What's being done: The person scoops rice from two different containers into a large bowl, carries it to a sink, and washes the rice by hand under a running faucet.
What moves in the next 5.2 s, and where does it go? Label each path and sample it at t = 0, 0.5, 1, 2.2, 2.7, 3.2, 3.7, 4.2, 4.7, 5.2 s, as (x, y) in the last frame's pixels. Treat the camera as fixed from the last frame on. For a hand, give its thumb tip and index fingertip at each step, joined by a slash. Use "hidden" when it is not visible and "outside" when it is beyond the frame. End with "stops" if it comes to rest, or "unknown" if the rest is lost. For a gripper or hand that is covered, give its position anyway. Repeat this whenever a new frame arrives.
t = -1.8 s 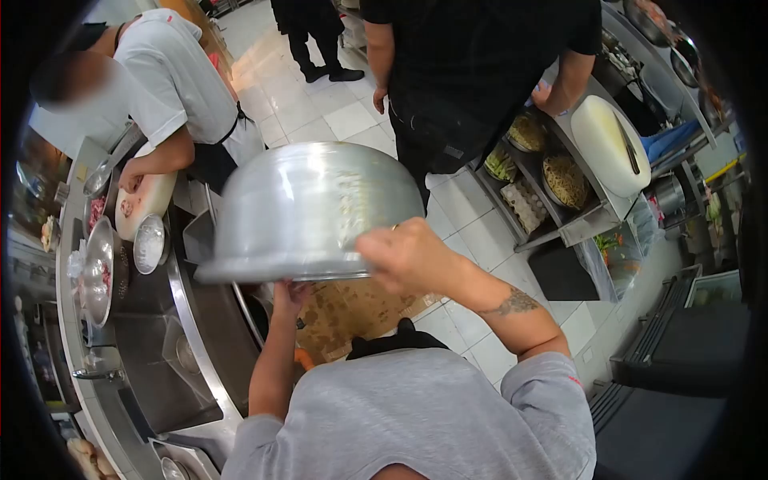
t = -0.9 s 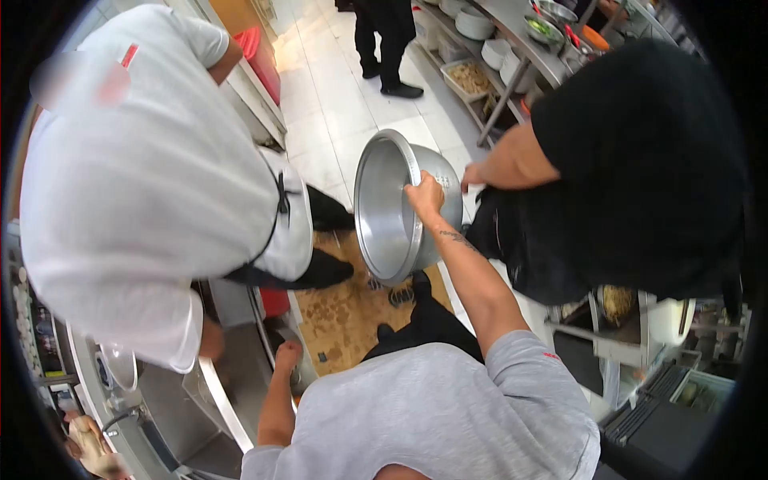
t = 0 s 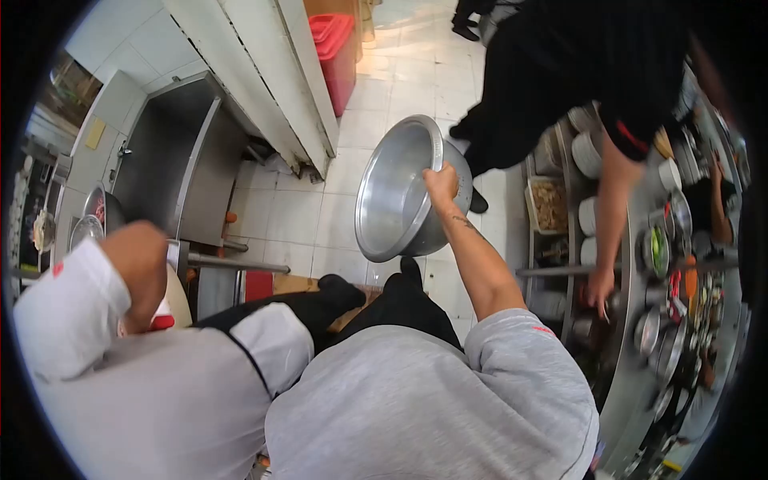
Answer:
large metal bowl: (410, 190) (393, 71) outside outside outside outside outside outside outside outside
left hand: (187, 280)/(185, 283) (282, 247)/(281, 254) (385, 19)/(380, 28) outside outside outside outside outside stops
right hand: (427, 172)/(434, 170) (401, 65)/(406, 66) outside outside outside outside outside outside outside outside

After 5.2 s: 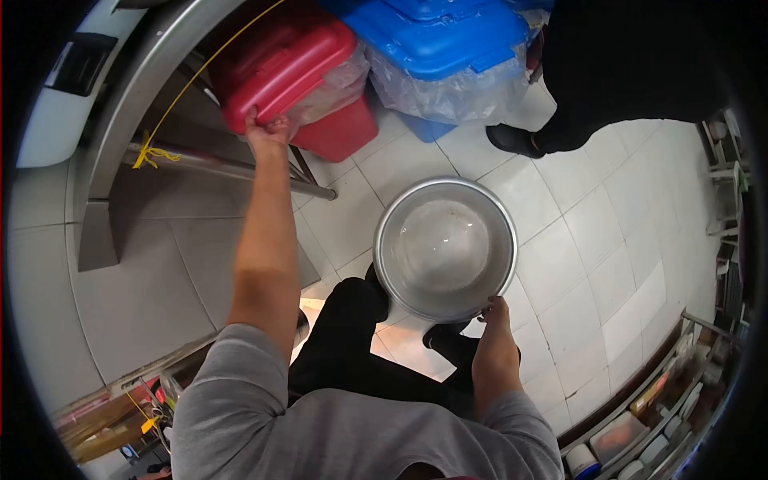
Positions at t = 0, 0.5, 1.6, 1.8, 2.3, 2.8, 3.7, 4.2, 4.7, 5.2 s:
red plastic lid: (288, 66) (290, 75) (319, 127) (322, 132) (288, 102) (360, 51) (456, 17) stops
steel measuring cup: hidden hidden hidden hidden hidden hidden (335, 75) (316, 85) (319, 137) (338, 185)
left hand: (252, 106)/(260, 103) (259, 115)/(270, 113) (312, 226)/(326, 224) (308, 245)/(321, 246) (214, 215)/(248, 208) (298, 167)/(334, 158) (318, 77)/(305, 80) (304, 94)/(299, 92) (311, 151)/(307, 115) (311, 168)/(322, 145)
right hand: (490, 295)/(486, 295) (468, 157)/(478, 148) (429, 122)/(439, 118) (429, 127)/(443, 125) (387, 75)/(401, 54) (510, 5)/outside (468, 52)/(516, 40) (509, 262)/(523, 251) (476, 347)/(487, 336) (466, 364)/(473, 352)

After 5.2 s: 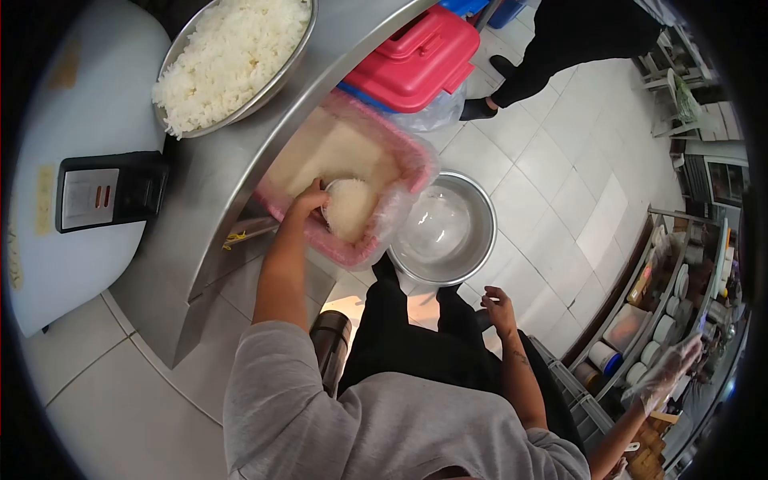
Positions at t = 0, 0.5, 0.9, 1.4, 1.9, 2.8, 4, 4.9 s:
steel measuring cup: (348, 206) (344, 181) (422, 176) (471, 157) (325, 165) (420, 177) (352, 174) (361, 179)
left hand: (325, 201)/(322, 178) (326, 196)/(332, 184) (404, 197)/(386, 158) (449, 182)/(425, 149) (325, 170)/(308, 157) (403, 209)/(376, 170) (350, 183)/(330, 173) (350, 216)/(350, 200)
right hand: (485, 298)/(486, 289) (483, 299)/(484, 290) (496, 277)/(494, 267) (479, 289)/(479, 280) (488, 303)/(488, 297) (486, 296)/(485, 288) (490, 314)/(490, 309) (513, 305)/(512, 297)

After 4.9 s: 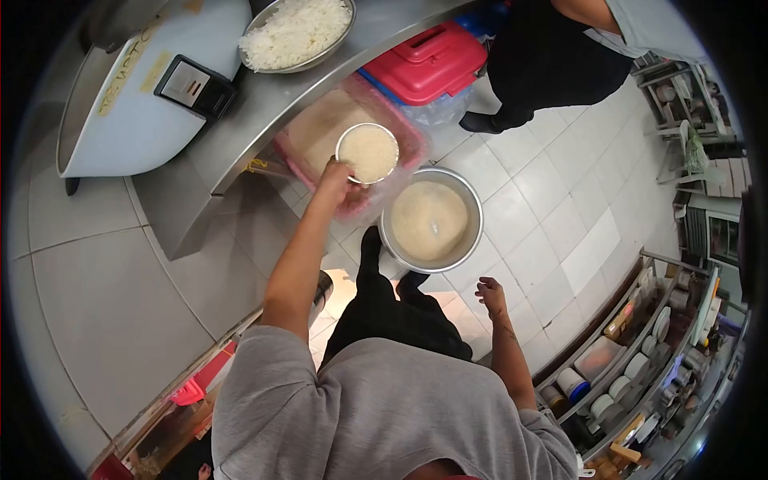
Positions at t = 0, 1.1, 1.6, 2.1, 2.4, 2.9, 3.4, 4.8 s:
steel measuring cup: (367, 154) (370, 139) (334, 149) stops
left hand: (350, 169)/(353, 159) (364, 165)/(348, 155) (322, 192)/(309, 182) (316, 179)/(313, 172) (305, 201)/(298, 201) (328, 214)/(322, 238) unknown
right hand: (479, 285)/(479, 280) (495, 268)/(495, 261) (456, 256)/(457, 249) (445, 251)/(447, 243) (471, 253)/(473, 249) (510, 227)/(507, 226) (439, 203)/(436, 200) (207, 453)/(189, 459)

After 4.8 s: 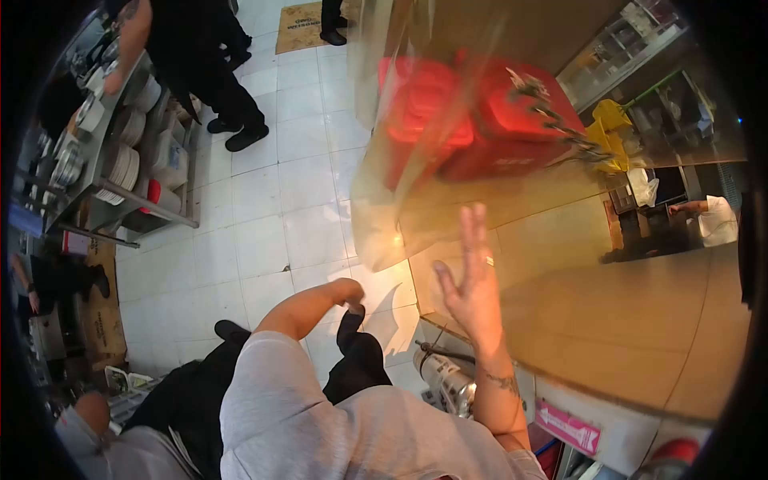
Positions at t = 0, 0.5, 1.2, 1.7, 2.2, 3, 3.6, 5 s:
unlined red rice bin: (414, 162) (407, 166) (418, 165) (408, 202) (377, 294) (340, 356) (345, 386) (365, 379)
red plastic lid: (422, 106) (427, 108) (427, 108) (405, 139) (373, 235) (355, 318) (359, 352) outside
yellowish plastic strip curtain: (504, 168) (503, 181) (496, 190) (496, 201) (501, 334) (493, 400) stops
left hand: (363, 301)/(356, 301) (416, 169)/(418, 173) (400, 136)/(401, 137) (389, 188)/(390, 188) (350, 296)/(351, 294) (321, 357)/(329, 351) (321, 387)/(330, 379) outside
right hand: (444, 267)/(468, 212) (507, 254)/(512, 242) (487, 266)/(488, 247) (484, 292)/(494, 237) (419, 399)/(420, 377) (394, 371)/(418, 363) (393, 407)/(392, 395) outside

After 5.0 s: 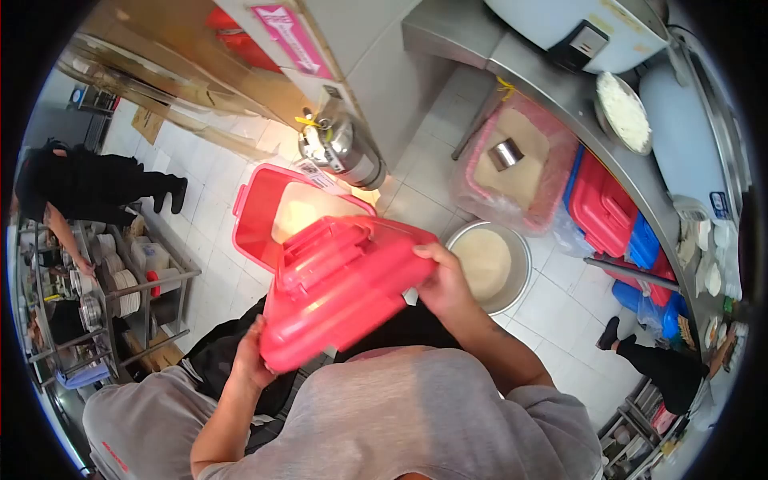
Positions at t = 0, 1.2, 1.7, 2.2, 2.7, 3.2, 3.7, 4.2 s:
steel measuring cup: (505, 155) (516, 153) (527, 142) (428, 211) (288, 220) (339, 227) (341, 228) (365, 228)
red plastic lid: (342, 288) (587, 214) (588, 206) (575, 189) stops
left hand: (257, 317)/(280, 316) (515, 169)/(517, 141) (523, 149)/(529, 128) (413, 201)/(409, 187) (301, 226)/(280, 209) (347, 231)/(330, 221) (334, 239)/(335, 240) (358, 252)/(339, 227)
right hand: (420, 250)/(406, 234) (616, 253)/(617, 247) (625, 230)/(618, 228) (585, 200)/(594, 197) (504, 79)/(516, 62) (494, 83)/(514, 61) (496, 86)/(515, 62) (501, 93)/(518, 66)

